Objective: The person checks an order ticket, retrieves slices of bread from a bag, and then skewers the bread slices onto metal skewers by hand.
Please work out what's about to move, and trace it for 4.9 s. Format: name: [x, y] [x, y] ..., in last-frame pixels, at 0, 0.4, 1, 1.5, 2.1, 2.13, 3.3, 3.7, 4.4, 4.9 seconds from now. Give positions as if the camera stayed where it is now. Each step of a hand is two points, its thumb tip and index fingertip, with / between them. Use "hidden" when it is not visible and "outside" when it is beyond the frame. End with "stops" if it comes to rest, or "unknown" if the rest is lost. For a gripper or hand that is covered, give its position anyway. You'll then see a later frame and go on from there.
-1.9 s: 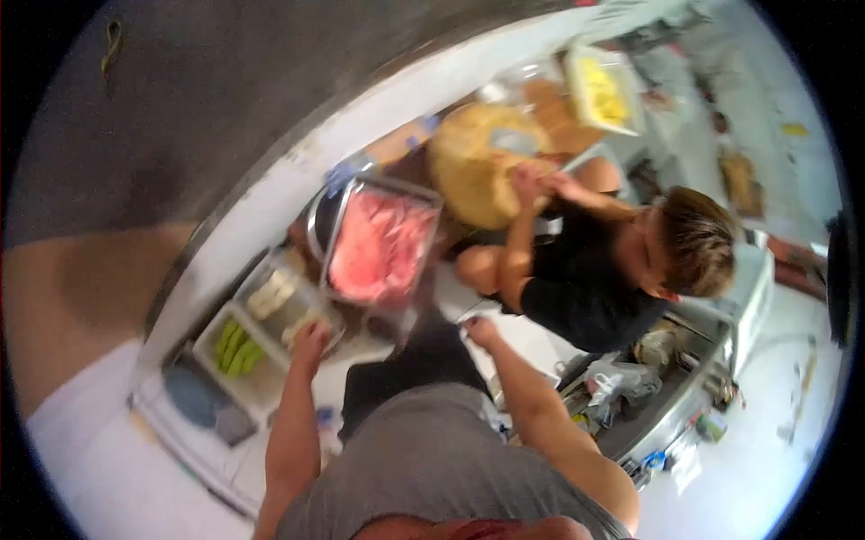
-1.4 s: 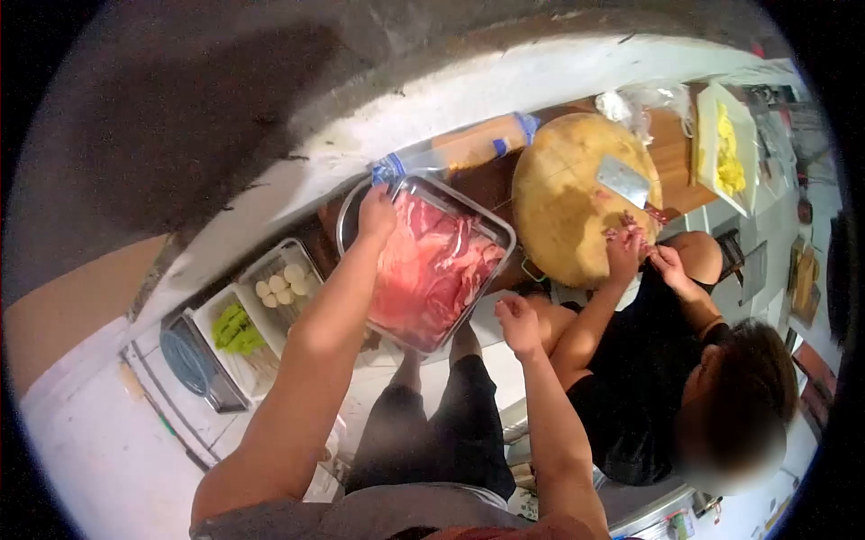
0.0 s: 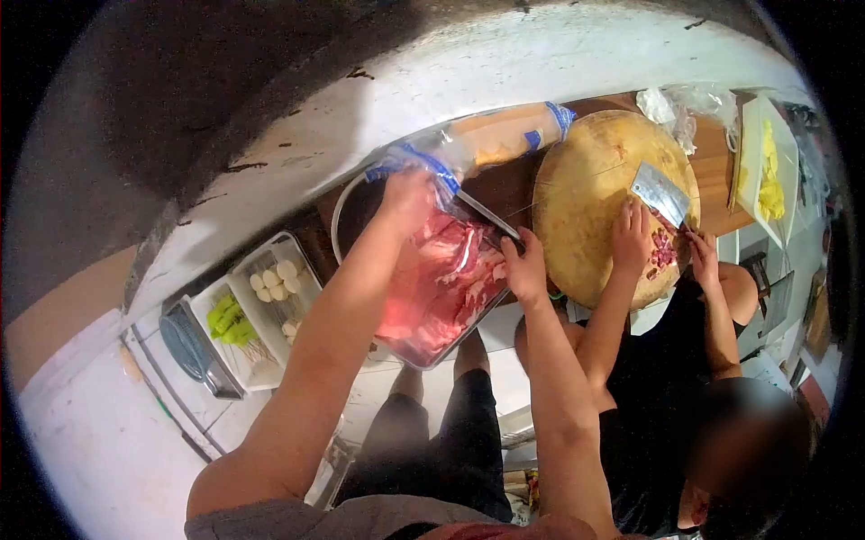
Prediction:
clear and blue plastic bread bag: [478, 142] [481, 145] [481, 145] [483, 141] [472, 148] [470, 148] [447, 141] stops
slice of white bread: hidden hidden hidden hidden hidden hidden [343, 420] [412, 503] outside [692, 508]
slice of white bread: hidden hidden hidden hidden hidden hidden [340, 413] [412, 503] outside [694, 510]
left hand: [433, 163]/[447, 160] [465, 157]/[466, 169] [481, 173]/[479, 148] [479, 156]/[485, 133] [455, 170]/[460, 154] [451, 171]/[456, 156] [327, 442]/[319, 421] outside/[396, 535] outside [699, 536]/[701, 526]
right hand: [507, 238]/[523, 227] [513, 236]/[525, 228] [537, 251]/[536, 246] [532, 311]/[530, 304] [513, 330]/[510, 325] [512, 330]/[509, 326] [502, 426]/[500, 420] [494, 514]/[493, 512] outside outside/[600, 539]

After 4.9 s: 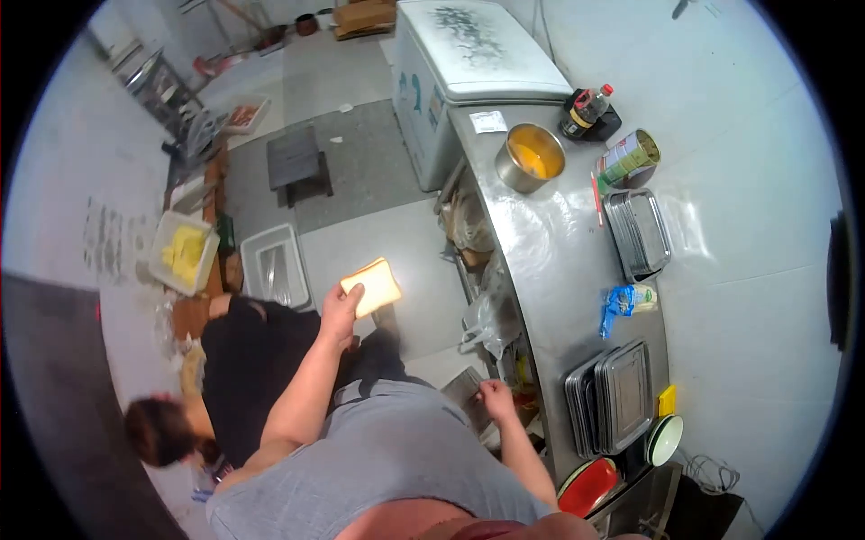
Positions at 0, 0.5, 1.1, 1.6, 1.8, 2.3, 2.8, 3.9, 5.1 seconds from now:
slice of white bread: [372, 289] [391, 162] [472, 57] stops
slice of white bread: [370, 285] [391, 163] [475, 60] stops
left hand: [358, 285]/[357, 280] [390, 139]/[392, 145] [433, 88]/[430, 99] [279, 237]/[282, 250] [260, 233]/[265, 244] [257, 238]/[266, 244] [277, 178]/[286, 183] [201, 187]/[206, 190] [203, 211]/[206, 211]
right hand: [482, 384]/[480, 386] [471, 226]/[469, 230] [462, 123]/[459, 125] [382, 90]/[383, 95] [354, 102]/[359, 106] [311, 86]/[317, 89] [295, 49]/[300, 51] [247, 83]/[251, 83] [247, 90]/[252, 90]

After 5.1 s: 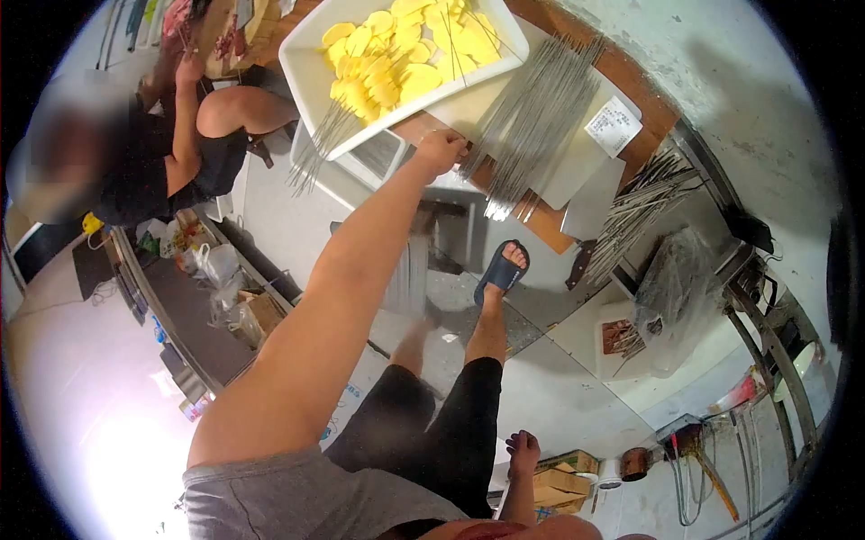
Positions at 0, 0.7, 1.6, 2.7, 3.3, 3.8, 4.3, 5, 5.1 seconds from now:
small bunch of metal skewers: [497, 119] [497, 120] [437, 395] [216, 443] [219, 424] [230, 433] [224, 439] [226, 449] [225, 448]
left hand: [463, 143]/[464, 146] [469, 144]/[469, 149] [421, 425]/[428, 431] [215, 457]/[217, 454] [257, 463]/[270, 465] [253, 460]/[265, 462] [253, 473]/[259, 469] stops
right hand: [522, 433]/[519, 432] [524, 432]/[521, 430] [447, 412]/[444, 391] [220, 456]/[222, 454] [215, 433]/[217, 432] [220, 435]/[221, 434] [213, 438]/[214, 437] [214, 446]/[214, 444] [214, 445]/[215, 444]

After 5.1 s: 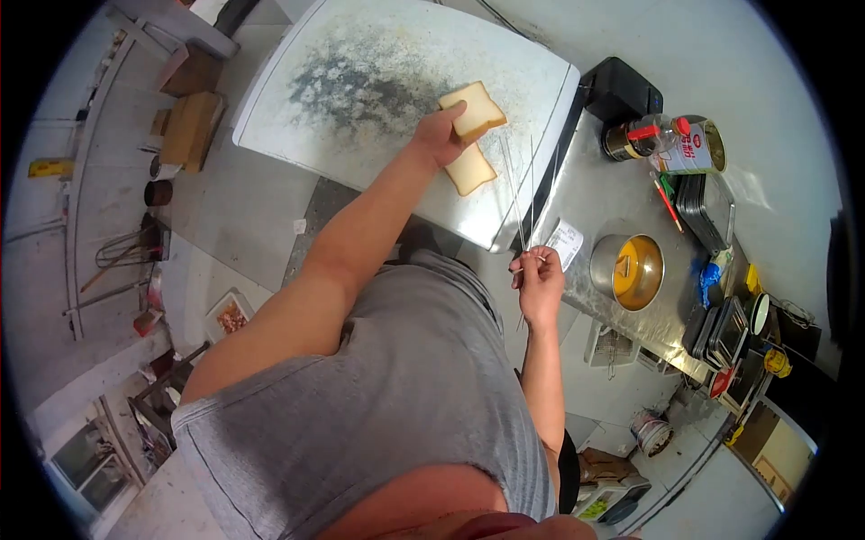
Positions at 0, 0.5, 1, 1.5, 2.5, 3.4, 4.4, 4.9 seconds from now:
slice of white bread: [472, 111] [459, 130] [501, 156] [513, 130] [505, 122] [513, 123] [524, 131] [541, 150]
small bunch of metal skewers: [523, 208] [529, 227] [525, 242] [532, 228] [530, 218] [537, 219] stops
left hand: [460, 103]/[470, 103] [445, 120]/[453, 120] [481, 147]/[482, 145] [492, 123]/[496, 115] [483, 114]/[489, 112] [491, 115]/[496, 111] [504, 124]/[509, 118] [521, 142]/[525, 134]
right hand: [528, 254]/[527, 255] [527, 263]/[523, 264] [524, 281]/[520, 280] [529, 271]/[524, 271] [527, 265]/[523, 265] [528, 264]/[525, 266] [531, 268]/[528, 271] [534, 265]/[532, 269]

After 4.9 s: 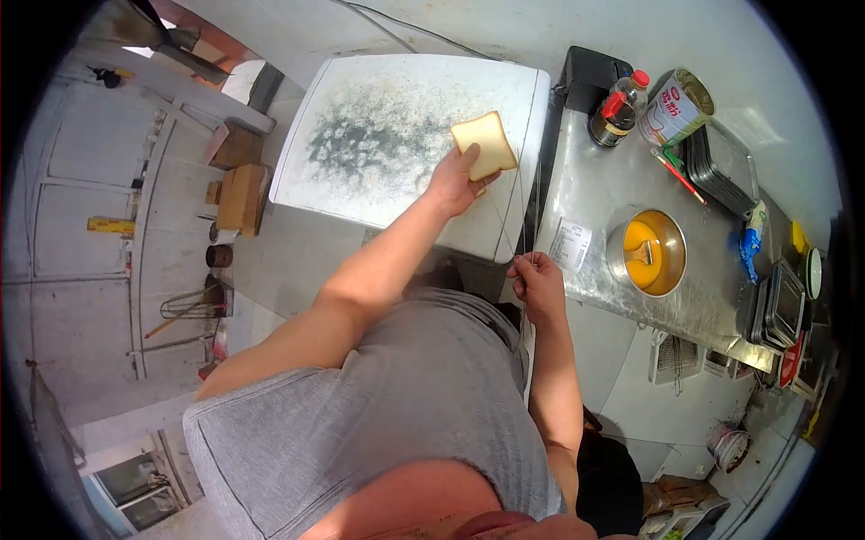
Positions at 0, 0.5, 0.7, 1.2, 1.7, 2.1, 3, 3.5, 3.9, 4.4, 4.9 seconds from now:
slice of white bread: [484, 144] [495, 156] [502, 160] [518, 167] [524, 163] [502, 132] [522, 170] [501, 153] [462, 123] [464, 122] [469, 125]
small bunch of metal skewers: [516, 216] [517, 220] [521, 224] [533, 222] [545, 219] [542, 222] [538, 223] [531, 214] [518, 205] [515, 210] [516, 213]
left hand: [475, 145]/[482, 139] [478, 144]/[489, 142] [479, 143]/[492, 141] [494, 150]/[510, 151] [500, 146]/[514, 147] [475, 114]/[494, 117] [498, 153]/[513, 153] [485, 146]/[497, 143] [451, 118]/[462, 114] [456, 119]/[462, 112] [460, 123]/[465, 114]
right hand: [519, 257]/[520, 262] [521, 255]/[522, 259] [525, 251]/[525, 256] [529, 242]/[533, 246] [534, 245]/[540, 249] [541, 260]/[546, 262] [529, 244]/[534, 248] [538, 234]/[541, 241] [532, 250]/[531, 254] [528, 252]/[528, 256] [526, 256]/[526, 260]

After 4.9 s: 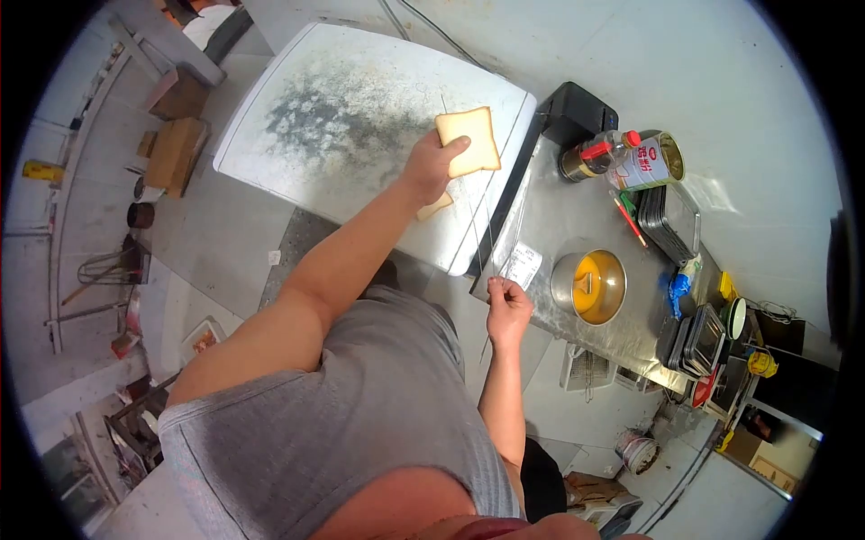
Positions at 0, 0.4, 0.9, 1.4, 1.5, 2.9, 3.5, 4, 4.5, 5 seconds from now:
slice of white bread: [468, 142] [472, 144] [486, 168] [495, 181] [496, 184] [382, 135] stops
slice of white bread: [432, 204] [432, 204] [432, 204] [432, 204] [432, 204] [416, 184] [427, 188] [460, 153] [466, 148] [471, 150]
small bunch of metal skewers: [491, 238] [495, 236] [500, 235] [505, 237] [506, 236] [501, 249] [506, 248] [483, 237] stops
left hand: [465, 140]/[469, 130] [471, 144]/[475, 134] [485, 168]/[489, 157] [488, 161]/[495, 161] [491, 164]/[498, 165] [425, 193]/[430, 161] [432, 199]/[433, 175] [470, 197]/[462, 172] [466, 161]/[468, 157] [469, 158]/[474, 154]

